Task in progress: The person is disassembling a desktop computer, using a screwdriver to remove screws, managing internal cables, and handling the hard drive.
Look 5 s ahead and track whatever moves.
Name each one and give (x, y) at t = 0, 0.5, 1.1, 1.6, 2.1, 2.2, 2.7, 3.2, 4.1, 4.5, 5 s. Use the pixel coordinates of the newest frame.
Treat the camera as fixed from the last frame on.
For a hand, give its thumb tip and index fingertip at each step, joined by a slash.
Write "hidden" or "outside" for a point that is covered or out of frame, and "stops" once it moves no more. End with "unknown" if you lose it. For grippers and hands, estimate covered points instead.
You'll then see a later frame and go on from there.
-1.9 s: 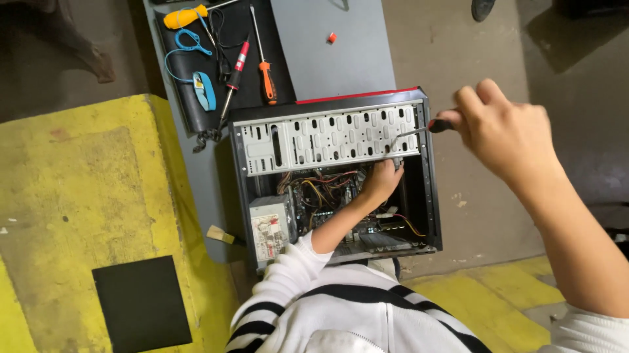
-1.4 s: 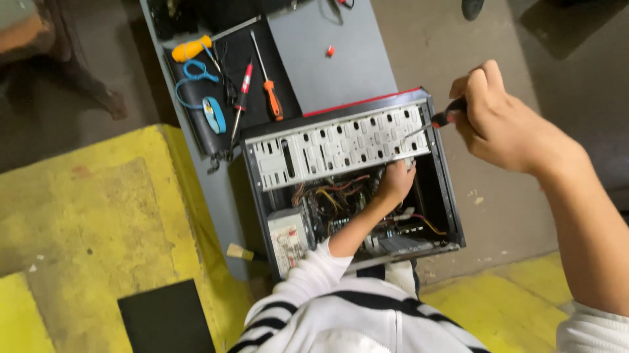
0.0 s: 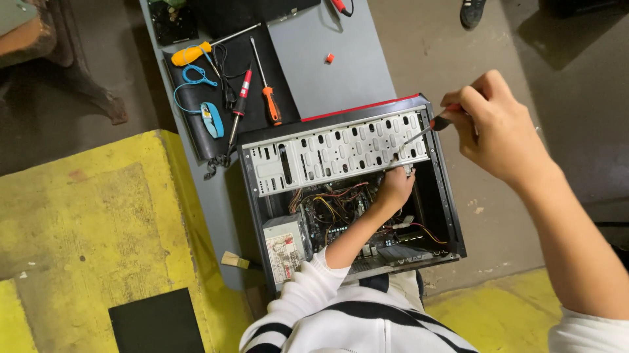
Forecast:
black and orange screwdriver: (437, 124) (447, 134) (440, 130) (442, 132) (439, 130) (440, 132) (436, 126) (445, 137) (441, 145) stops
right hand: (453, 114)/(449, 105) (477, 128)/(480, 99) (458, 113)/(484, 107) (433, 111)/(485, 115) (438, 111)/(472, 108) (432, 103)/(487, 117) (456, 122)/(443, 105) (435, 128)/(467, 124) (456, 159)/(464, 133) (449, 138)/(472, 127) (443, 121)/(440, 124)

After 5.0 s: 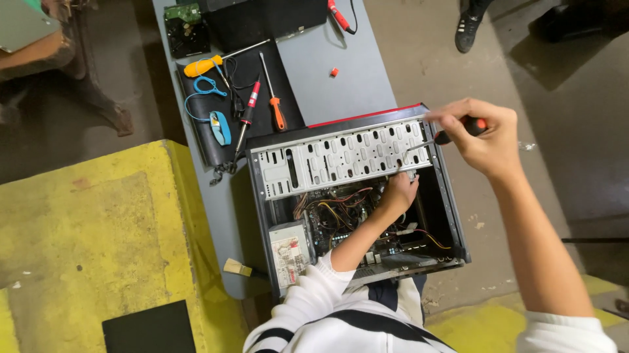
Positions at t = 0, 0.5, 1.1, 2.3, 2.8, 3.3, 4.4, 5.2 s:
black and orange screwdriver: (441, 138) (438, 135) (442, 139) (445, 135) (442, 138) (439, 142) (451, 137) (467, 182)
left hand: (417, 178)/(410, 188) (419, 178)/(411, 187) (417, 177)/(411, 186) (417, 176)/(412, 187) (413, 230)/(392, 206) (275, 239)/(277, 224) (250, 245)/(255, 233) outside
right hand: (444, 120)/(441, 123) (460, 131)/(461, 104) (444, 129)/(491, 127) (449, 138)/(464, 117) (441, 158)/(455, 125) (439, 167)/(447, 141) (456, 152)/(476, 128) (527, 217)/(515, 202)

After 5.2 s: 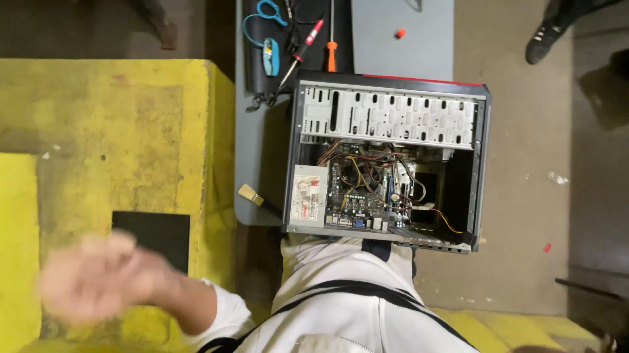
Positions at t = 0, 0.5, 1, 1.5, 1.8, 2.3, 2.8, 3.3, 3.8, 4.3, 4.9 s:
black and orange screwdriver: (512, 167) (511, 196) (501, 212) (244, 182) (252, 163) (272, 164) (282, 157) stops
coiled black SATA cable: (262, 100) (262, 100) (262, 100) (262, 100) (262, 100) (262, 100) (260, 104) (238, 122) (419, 211) (433, 197) (431, 188)
left hand: (76, 265)/(95, 258) (292, 185)/(295, 182) (367, 197)/(370, 193) (233, 168)/(245, 171) (250, 159)/(248, 157) (269, 165)/(262, 158) (254, 112)/(244, 107) (243, 122)/(224, 112) (400, 188)/(405, 180) (443, 177)/(440, 172) (428, 179)/(434, 173)
right hand: (584, 191)/(573, 179) (514, 206)/(521, 204) (587, 212)/(559, 209) (331, 236)/(321, 223) (349, 220)/(338, 213) (354, 203)/(346, 202) (363, 198)/(354, 197) (363, 184)/(348, 186) (465, 196)/(462, 182) (461, 170)/(467, 167) (452, 177)/(451, 180)

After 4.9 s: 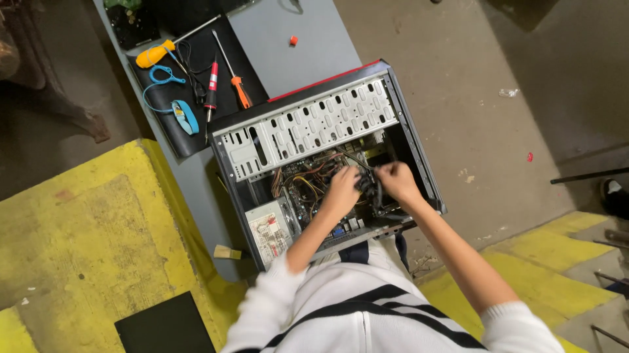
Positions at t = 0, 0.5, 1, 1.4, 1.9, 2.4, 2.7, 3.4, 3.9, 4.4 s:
coiled black SATA cable: (369, 186) (282, 245) (310, 198) (373, 208) (377, 187) (373, 181) stops
yellow and red power cable with connectors: (400, 194) (400, 194) (400, 194) (381, 188) (377, 172) (377, 162) (376, 162) (374, 164) (377, 159) (376, 156)
left hand: (356, 184)/(359, 176) (286, 210)/(286, 219) (329, 193)/(324, 185) (345, 184)/(340, 167) (376, 149)/(368, 157) (380, 139)/(369, 147) (387, 130)/(373, 140) stops
right hand: (379, 171)/(382, 173) (362, 253)/(357, 249) (424, 197)/(440, 198) (405, 161)/(401, 152) (378, 155)/(383, 156) (379, 157)/(384, 154) (378, 156)/(383, 153) (373, 158)/(382, 160) (375, 158)/(382, 154) (376, 155)/(382, 152)

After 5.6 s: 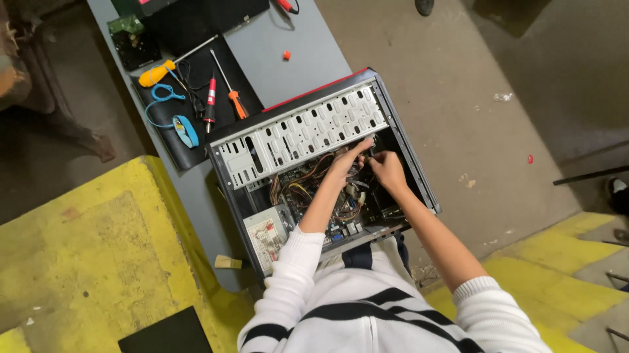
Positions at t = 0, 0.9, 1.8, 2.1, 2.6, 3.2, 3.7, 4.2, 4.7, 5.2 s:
coiled black SATA cable: hidden hidden (363, 220) (371, 210) (446, 210) (408, 211) (389, 212) (352, 183) (343, 174) (345, 176)
left hand: (373, 137)/(359, 147) (369, 145)/(359, 156) (379, 227)/(356, 172) (351, 234)/(352, 232) (308, 243)/(312, 249) (356, 199)/(359, 195) (357, 179)/(359, 182) (349, 148)/(350, 151) (346, 141)/(343, 136) (334, 153)/(343, 142)
right hand: (369, 162)/(373, 163) (367, 161)/(371, 163) (356, 196)/(348, 203) (411, 180)/(400, 191) (488, 183)/(485, 195) (444, 184)/(428, 188) (417, 176)/(406, 184) (353, 170)/(360, 174) (346, 166)/(357, 175) (345, 175)/(356, 183)

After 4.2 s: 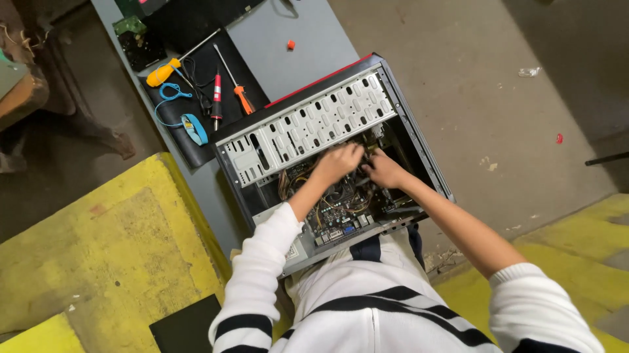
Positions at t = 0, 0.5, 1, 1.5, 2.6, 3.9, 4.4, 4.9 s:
coiled black SATA cable: (362, 179) (351, 171) stops
left hand: (356, 144)/(357, 147) (353, 137)/(350, 131) (342, 148)/(350, 136) (361, 129)/(350, 131) (343, 150)/(346, 142) (346, 151)/(349, 145) (343, 156)/(347, 146) (341, 156)/(347, 145)
right hand: (362, 166)/(369, 169) (354, 163)/(366, 171) (354, 172)/(366, 179) (356, 177)/(363, 180) (363, 181)/(361, 166) (362, 180)/(358, 160) (363, 179)/(359, 159) (366, 180)/(364, 176)

